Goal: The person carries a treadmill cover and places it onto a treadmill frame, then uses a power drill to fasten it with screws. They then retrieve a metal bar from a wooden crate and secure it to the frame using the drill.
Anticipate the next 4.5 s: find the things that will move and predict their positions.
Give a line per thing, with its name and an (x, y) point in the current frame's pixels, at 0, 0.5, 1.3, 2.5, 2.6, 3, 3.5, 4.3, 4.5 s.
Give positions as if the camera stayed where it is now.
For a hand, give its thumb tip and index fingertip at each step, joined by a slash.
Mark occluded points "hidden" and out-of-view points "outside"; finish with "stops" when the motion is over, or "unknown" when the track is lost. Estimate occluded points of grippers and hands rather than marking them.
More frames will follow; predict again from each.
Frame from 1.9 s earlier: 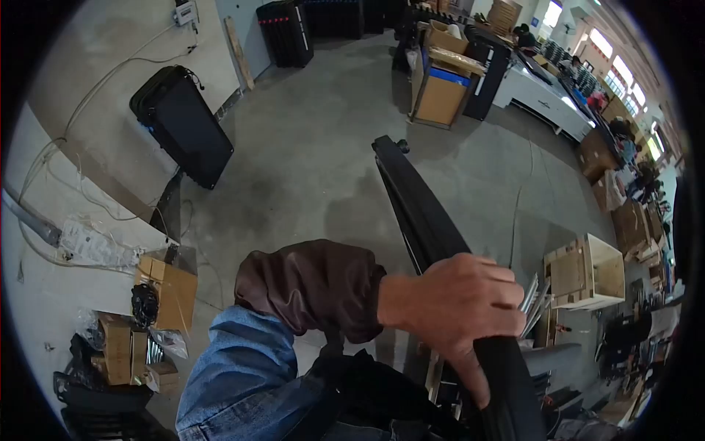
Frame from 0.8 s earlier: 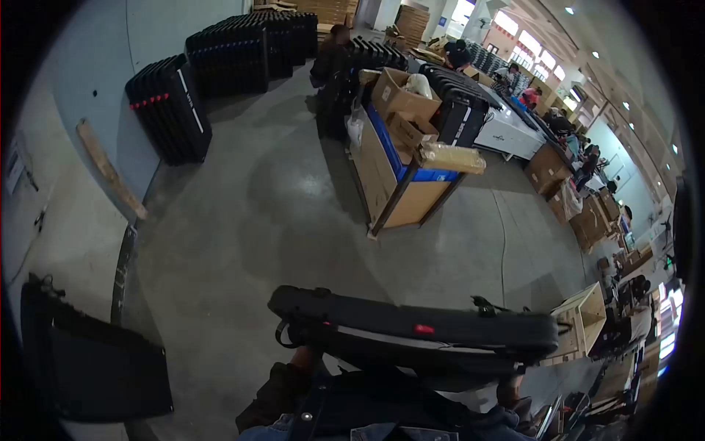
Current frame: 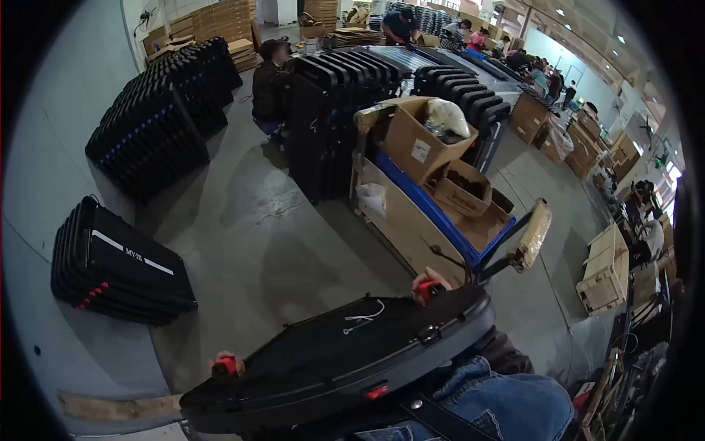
assembled black treadmill: (342, 358) (135, 257) (105, 222) hidden hidden hidden hidden hidden hidden
left hand: (208, 358)/(230, 354) (132, 328)/(142, 319) (107, 268)/(110, 268) (332, 381)/(328, 378) (342, 376)/(337, 371) outside/(401, 440) outside outside outside
right hand: (434, 269)/(418, 291) (183, 170)/(179, 188) (110, 196)/(111, 202) (193, 404)/(193, 406) outside outside outside unknown

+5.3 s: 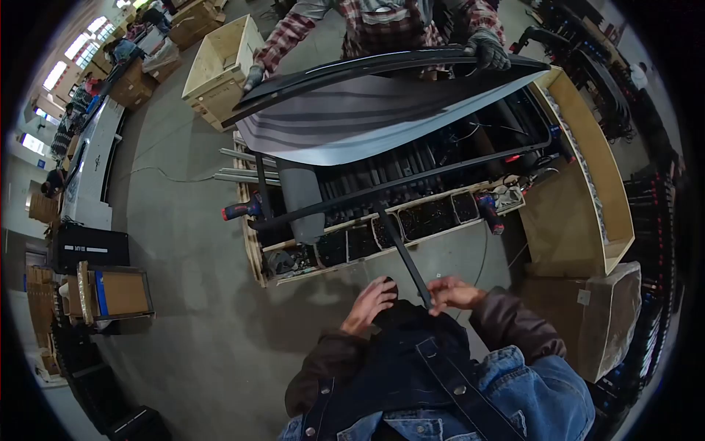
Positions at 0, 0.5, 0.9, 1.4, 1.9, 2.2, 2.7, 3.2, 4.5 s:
black metal bar: (405, 259) (440, 212) (415, 114) (396, 124) (394, 122) (392, 117) (389, 128) hidden hidden
black MY-HI treadmill deck with belt: (380, 99) (380, 99) (380, 99) (383, 105) (372, 107) (368, 100) (367, 97) (381, 116) (383, 125)
left hand: (380, 285)/(386, 276) (447, 208)/(442, 210) (383, 102)/(374, 102) (330, 56)/(338, 60) (326, 53)/(332, 57) (324, 45)/(331, 50) (329, 72)/(333, 76) (346, 157)/(350, 158) (302, 198)/(314, 204)
right hand: (434, 306)/(429, 299) (487, 302)/(478, 285) (424, 129)/(420, 118) (405, 138)/(400, 130) (398, 135)/(396, 145) (401, 135)/(397, 147) (394, 143)/(388, 152) (525, 127)/(515, 127) (523, 146)/(520, 137)

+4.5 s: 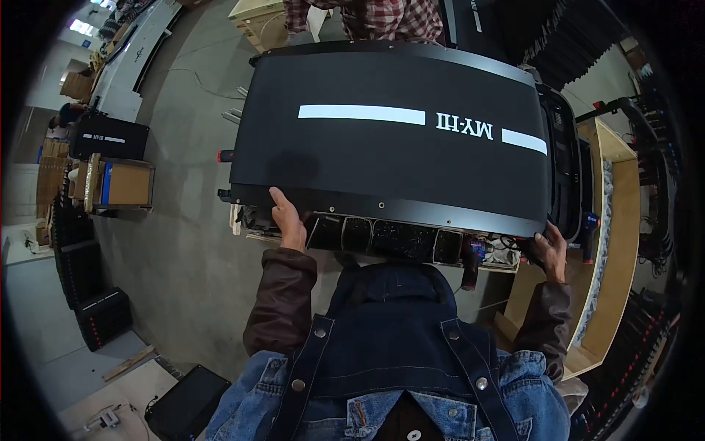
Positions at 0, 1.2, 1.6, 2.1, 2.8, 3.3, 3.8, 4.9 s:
black MY-HI treadmill deck with belt: (391, 132) (404, 154) (379, 132) stops
orange pneumatic screwdriver: hidden hidden (534, 303) (497, 350) (503, 305) (481, 283) (438, 270) (428, 233)
left hand: (270, 186)/(288, 189) (271, 184)/(285, 185) (302, 232)/(297, 231) (303, 236)/(303, 234) (292, 235)/(291, 231) (306, 225)/(299, 224) (301, 229)/(301, 225) (345, 255)/(350, 249)
right hand: (537, 233)/(543, 218) (528, 255)/(530, 253) (542, 301)/(543, 299) (512, 347)/(509, 331) (503, 307)/(512, 268) (471, 277)/(472, 251) (419, 265)/(423, 240) (416, 218)/(418, 208)

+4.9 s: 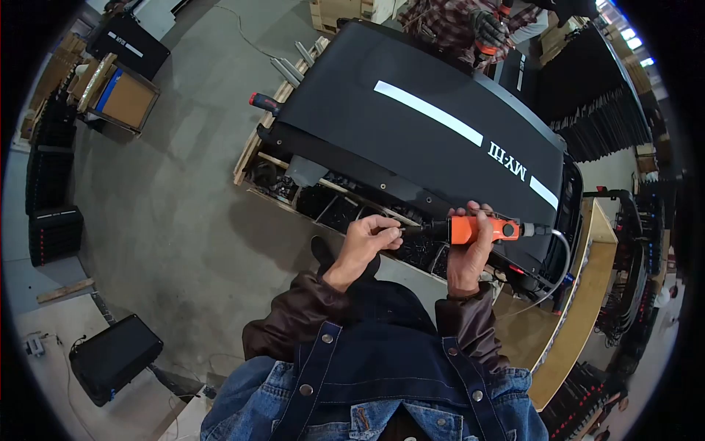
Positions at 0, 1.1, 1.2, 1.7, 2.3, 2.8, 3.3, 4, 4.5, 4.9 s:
orange pneumatic screwdriver: (479, 229) (462, 175) (459, 174) (456, 186) (470, 195) (467, 201) stops
small silver wrench: (327, 207) (327, 207) (327, 207) (327, 207) (327, 207) (327, 207) (312, 251) (365, 282) (412, 271) (410, 290)
left hand: (396, 229)/(399, 225) (452, 220)/(448, 214) (454, 222)/(448, 212) (431, 208)/(428, 197) (419, 215)/(417, 206) (332, 201)/(333, 191) (327, 231)/(333, 226) (388, 240)/(390, 242) (417, 250)/(415, 234) (412, 245)/(413, 239)
right hand: (483, 211)/(482, 205) (436, 177)/(451, 154) (431, 184)/(443, 159) (433, 187)/(450, 163) (451, 198)/(469, 183) (363, 232)/(365, 223) (370, 238)/(373, 236) (399, 238)/(398, 231) (425, 248)/(428, 241) (423, 249)/(424, 242)

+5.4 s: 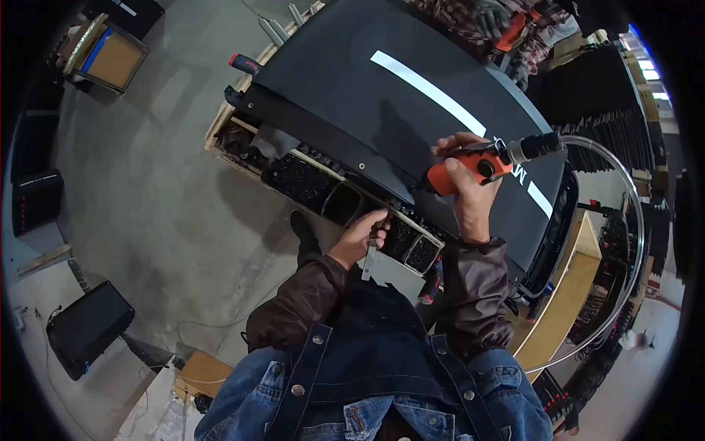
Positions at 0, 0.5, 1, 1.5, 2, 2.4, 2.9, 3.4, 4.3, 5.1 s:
orange pneumatic screwdriver: (471, 170) (480, 184) (458, 196) (472, 184) (448, 174) (454, 179) (450, 187) (510, 199) (466, 314) (460, 305)
small silver wrench: (370, 256) (385, 227) (384, 223) (382, 220) (383, 222) (384, 223) (321, 190) (300, 189) stops
left hand: (383, 210)/(388, 217) (409, 183)/(420, 194) (403, 182)/(409, 187) (395, 182)/(401, 184) (401, 186)/(407, 186) (402, 189)/(407, 190) (326, 192)/(324, 189) (331, 198)/(332, 191) (399, 234)/(383, 209) (378, 229)/(374, 219)
right hand: (447, 161)/(457, 136) (446, 177)/(465, 154) (425, 193)/(450, 163) (439, 179)/(459, 161) (431, 173)/(449, 163) (433, 186)/(450, 157) (426, 174)/(451, 152) (515, 184)/(530, 179) (460, 307)/(467, 307) (430, 275)/(445, 273)

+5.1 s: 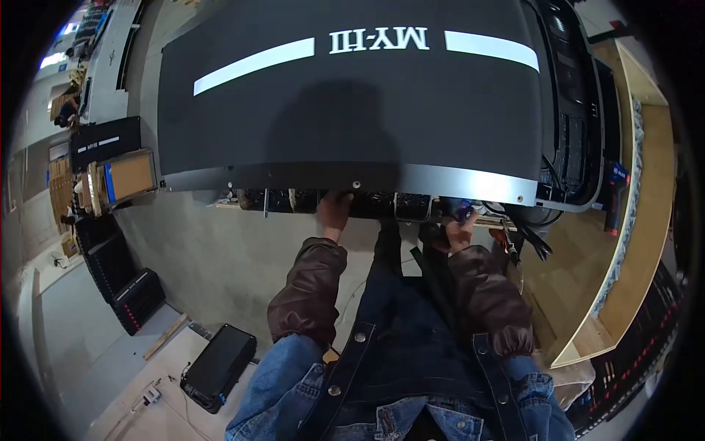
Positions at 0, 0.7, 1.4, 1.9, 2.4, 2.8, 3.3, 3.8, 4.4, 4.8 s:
blue cordless drill: (459, 212) (482, 312) (433, 321) (512, 319) (568, 287) (582, 238) (561, 235) (560, 236) (585, 227) (521, 243)
left hand: (349, 196)/(342, 188) (340, 203)/(353, 202) (350, 261)/(363, 262) (459, 242)/(462, 250) (527, 200)/(537, 226) (523, 222)/(526, 242) (625, 331)/(629, 317) (636, 300)/(636, 289) (413, 142)/(432, 153) (378, 210)/(392, 211)
right hand: (445, 215)/(469, 203) (451, 343)/(462, 308) (399, 340)/(410, 307) (477, 331)/(491, 301) (543, 312)/(551, 286) (568, 276)/(574, 241) (592, 254)/(576, 215) (582, 248)/(568, 211) (563, 273)/(562, 211) (485, 295)/(481, 250)

